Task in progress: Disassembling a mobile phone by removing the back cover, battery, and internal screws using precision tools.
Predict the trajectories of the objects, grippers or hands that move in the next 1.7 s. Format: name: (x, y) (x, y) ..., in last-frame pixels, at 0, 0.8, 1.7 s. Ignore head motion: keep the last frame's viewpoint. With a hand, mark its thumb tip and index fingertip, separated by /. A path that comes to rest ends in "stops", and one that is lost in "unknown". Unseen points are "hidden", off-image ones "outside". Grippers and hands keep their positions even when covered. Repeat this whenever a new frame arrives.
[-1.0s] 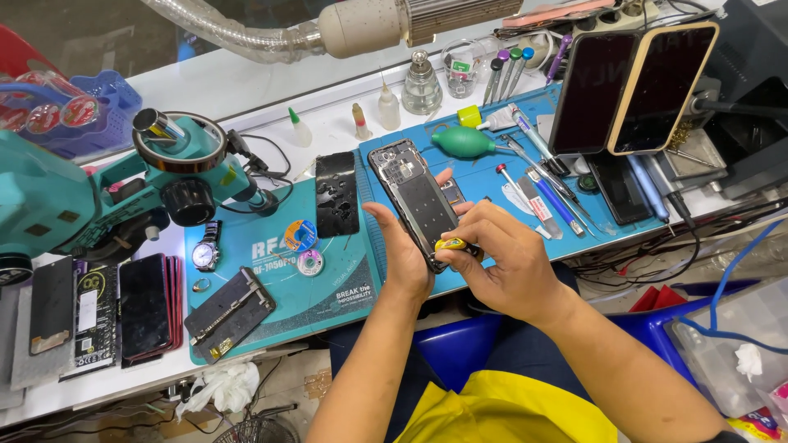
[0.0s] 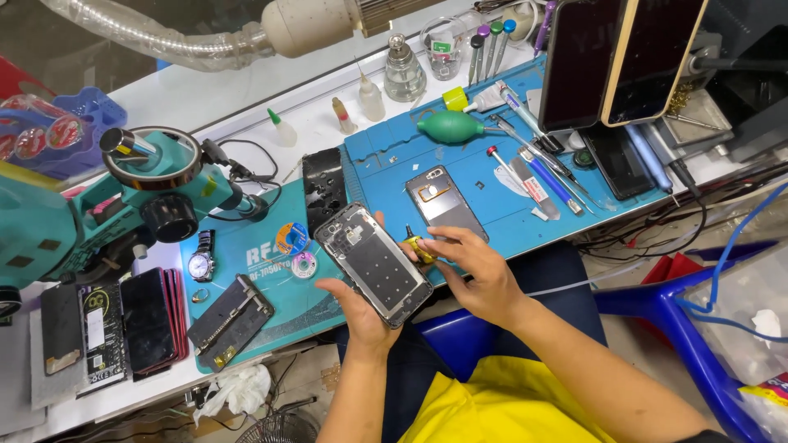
opened black phone chassis: (373, 263) (375, 266) (391, 272)
yellow glue tube: (420, 250) (428, 259) (450, 273)
small white glue cap: (539, 214) hidden (473, 236)
left hand: (314, 287)/(378, 217) (306, 292)/(389, 213) (317, 296)/(413, 217)
right hand: (436, 257)/(422, 244) (529, 216)/(532, 208) (473, 236)/(466, 230)

